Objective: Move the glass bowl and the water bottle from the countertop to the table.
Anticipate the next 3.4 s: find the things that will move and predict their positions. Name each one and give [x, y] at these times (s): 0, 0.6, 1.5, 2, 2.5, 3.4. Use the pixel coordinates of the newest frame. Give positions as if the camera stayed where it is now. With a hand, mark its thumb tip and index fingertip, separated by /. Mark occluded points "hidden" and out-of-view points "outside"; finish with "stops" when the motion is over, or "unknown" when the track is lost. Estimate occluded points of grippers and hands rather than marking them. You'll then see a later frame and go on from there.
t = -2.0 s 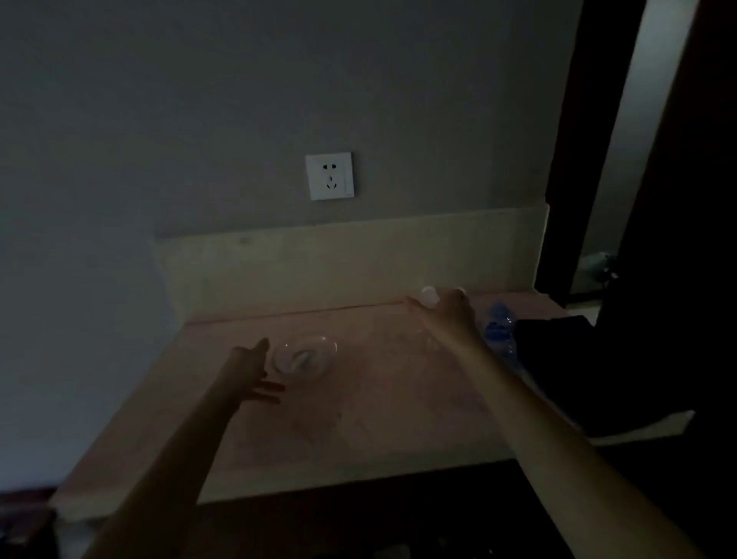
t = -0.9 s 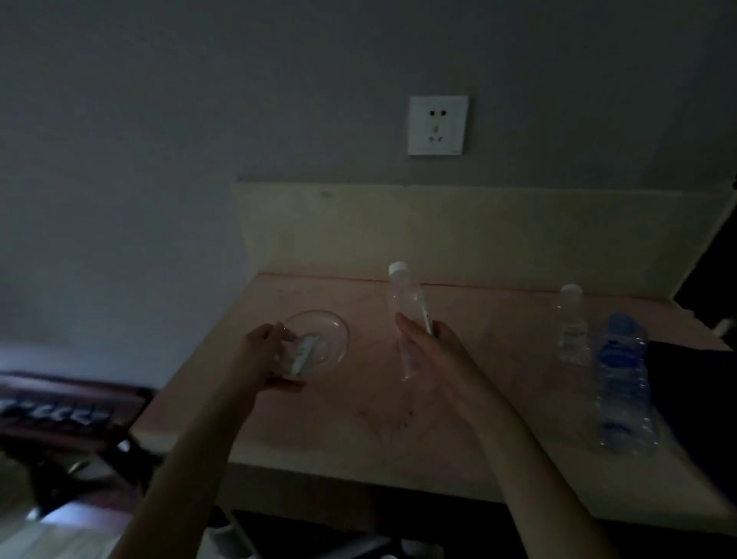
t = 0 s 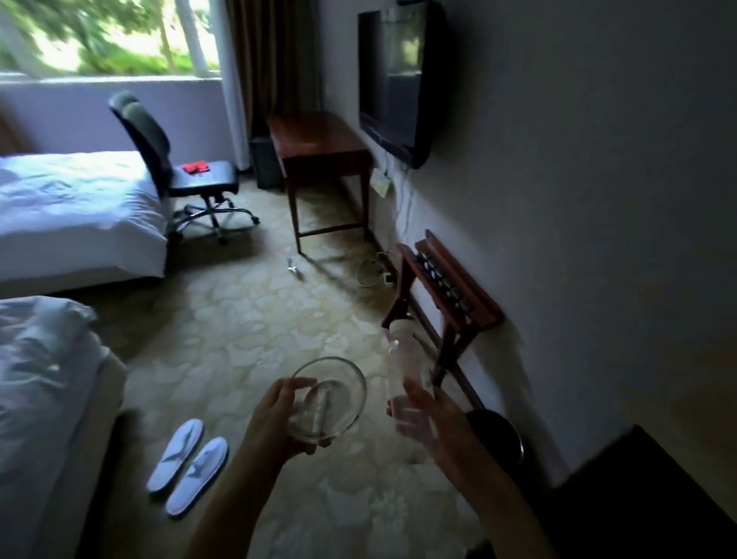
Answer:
clear glass bowl: [327, 399] [208, 294] [191, 167] [225, 142] [253, 133] [291, 135]
clear bottle with white cap: [411, 390] [255, 270] [216, 156] [251, 139] [275, 135] [299, 141]
left hand: [296, 380]/[315, 386] [191, 295]/[200, 293] [178, 162]/[187, 165] [217, 138]/[223, 142] [250, 129]/[254, 133] [292, 132]/[291, 137]
right hand: [395, 385]/[397, 388] [236, 258]/[252, 279] [209, 145]/[217, 161] [242, 127]/[253, 146] [270, 125]/[281, 138] [288, 139]/[302, 140]

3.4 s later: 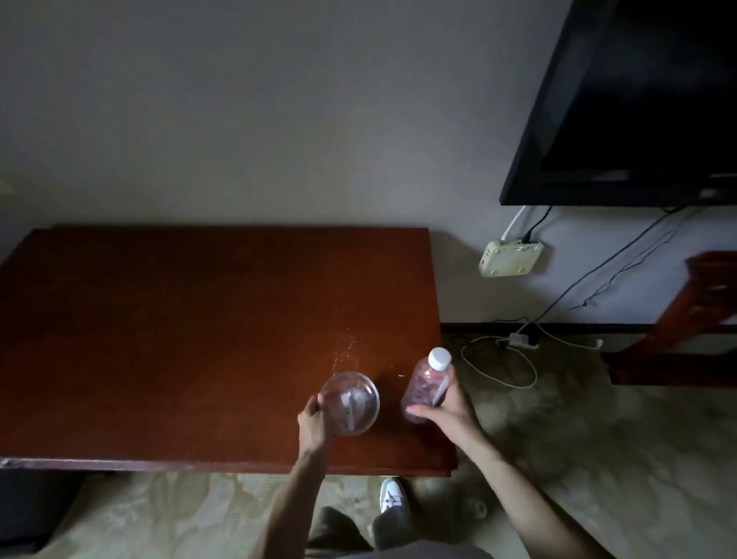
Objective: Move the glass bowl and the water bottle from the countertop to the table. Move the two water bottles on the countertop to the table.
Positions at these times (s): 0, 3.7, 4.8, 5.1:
left hand: [325, 391]/[338, 401] outside outside outside
right hand: [412, 420]/[433, 371] outside outside outside

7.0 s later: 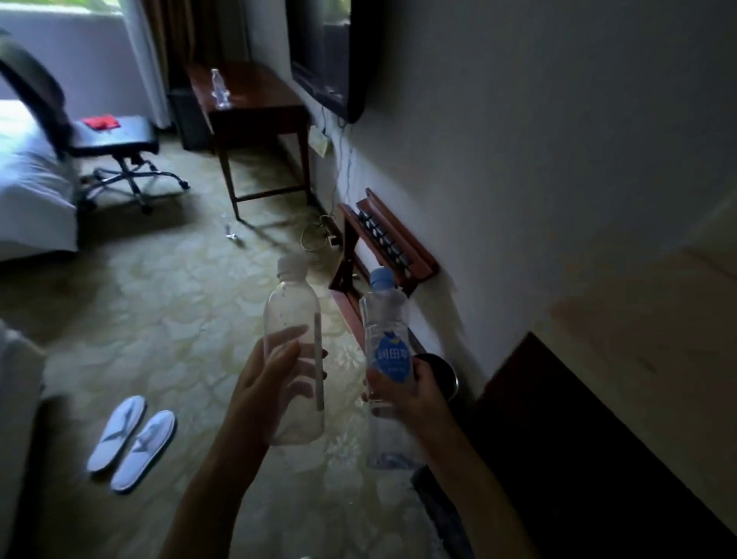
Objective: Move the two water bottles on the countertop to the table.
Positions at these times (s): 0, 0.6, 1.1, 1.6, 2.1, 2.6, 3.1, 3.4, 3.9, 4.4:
clear bottle with white cap: [294, 352] [171, 230] [119, 163] [95, 94] [111, 55] [144, 54] [186, 66] [199, 81] [205, 84] [206, 88]
water bottle with blue cap and label: [389, 369] [246, 240] [179, 161] [151, 99] [159, 67] [174, 62] [205, 82] [208, 87] [212, 92] [212, 92]
left hand: [304, 343]/[309, 333] [170, 213]/[181, 230] [118, 142]/[125, 166] [93, 77]/[102, 99] [111, 45]/[117, 61] [146, 49]/[151, 55] [185, 67]/[190, 66] [195, 84]/[199, 78] [202, 86]/[209, 81] [198, 91]/[205, 89]
right hand: [368, 381]/[387, 360] [222, 240]/[249, 246] [165, 161]/[180, 163] [138, 98]/[155, 103] [149, 66]/[162, 72] [164, 52]/[181, 71] [195, 83]/[207, 83] [195, 84]/[212, 91] [203, 92]/[214, 93] [197, 96]/[210, 97]

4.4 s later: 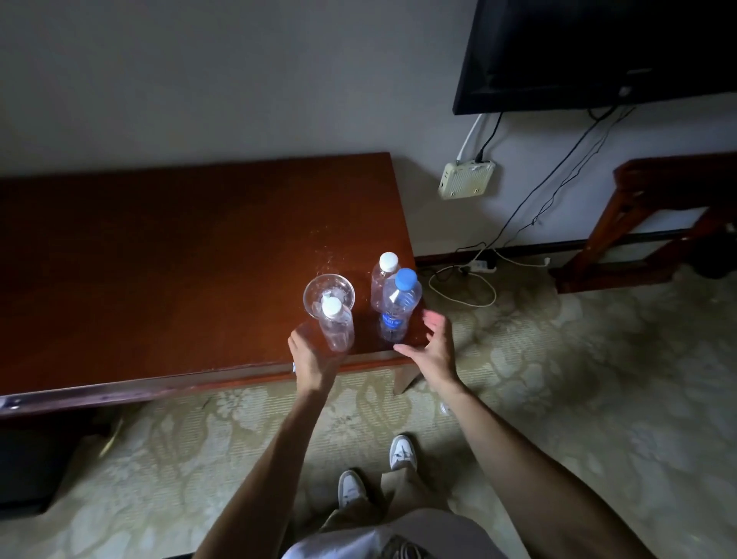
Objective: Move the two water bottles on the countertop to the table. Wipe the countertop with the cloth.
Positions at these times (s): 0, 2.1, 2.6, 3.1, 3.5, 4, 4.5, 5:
left hand: [353, 348]/[320, 330] outside unknown
right hand: [395, 352]/[422, 317] outside outside outside outside outside outside outside

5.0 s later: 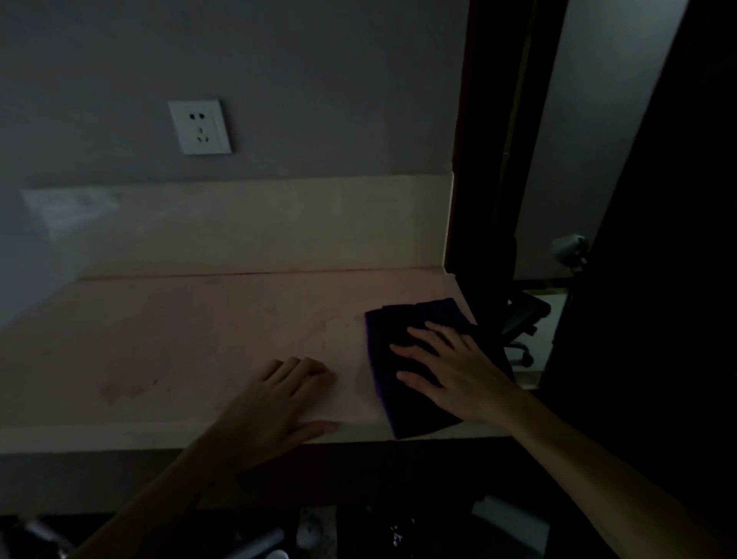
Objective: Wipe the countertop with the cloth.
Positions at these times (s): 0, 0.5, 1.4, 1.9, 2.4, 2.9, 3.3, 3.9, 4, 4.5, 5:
dark purple cloth: [424, 363] [394, 288] [350, 298] [309, 380] [288, 328] [258, 332] [216, 378] [221, 296] [211, 310] [122, 390] [172, 297]
left hand: [335, 423]/[327, 379] [334, 421]/[328, 375] [252, 423]/[250, 378] [235, 424]/[240, 379] [178, 424]/[190, 379] [177, 426]/[181, 366] [98, 432]/[115, 380] [97, 435]/[116, 378] [94, 435]/[109, 372] outside/[27, 388] [12, 433]/[46, 383]
right hand: [403, 372]/[393, 343] [368, 293]/[370, 279] [318, 305]/[323, 284] [266, 396]/[275, 354] [256, 333]/[264, 309] [214, 339]/[236, 314] [180, 388]/[194, 351] [182, 303]/[201, 284] [169, 319]/[191, 297] [84, 399]/[115, 361] [136, 302]/[158, 284]

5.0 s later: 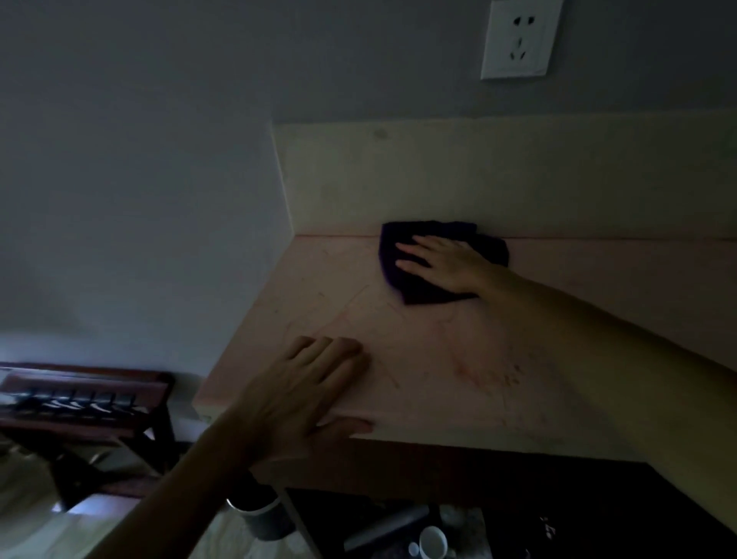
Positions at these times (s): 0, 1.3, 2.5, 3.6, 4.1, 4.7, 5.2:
dark purple cloth: [440, 262] [370, 264] [323, 258] [308, 255] [377, 257] [690, 265] outside
left hand: [366, 418]/[360, 357] [296, 416]/[279, 343] [237, 410]/[242, 362] [316, 401]/[314, 356] [478, 431]/[462, 363] [592, 437]/[566, 362] [561, 430]/[544, 363]
right hand: [401, 265]/[400, 246] [330, 273]/[335, 250] [281, 260]/[294, 245] [267, 261]/[277, 244] [349, 264]/[351, 235] [657, 265]/[641, 237] outside/[716, 250]

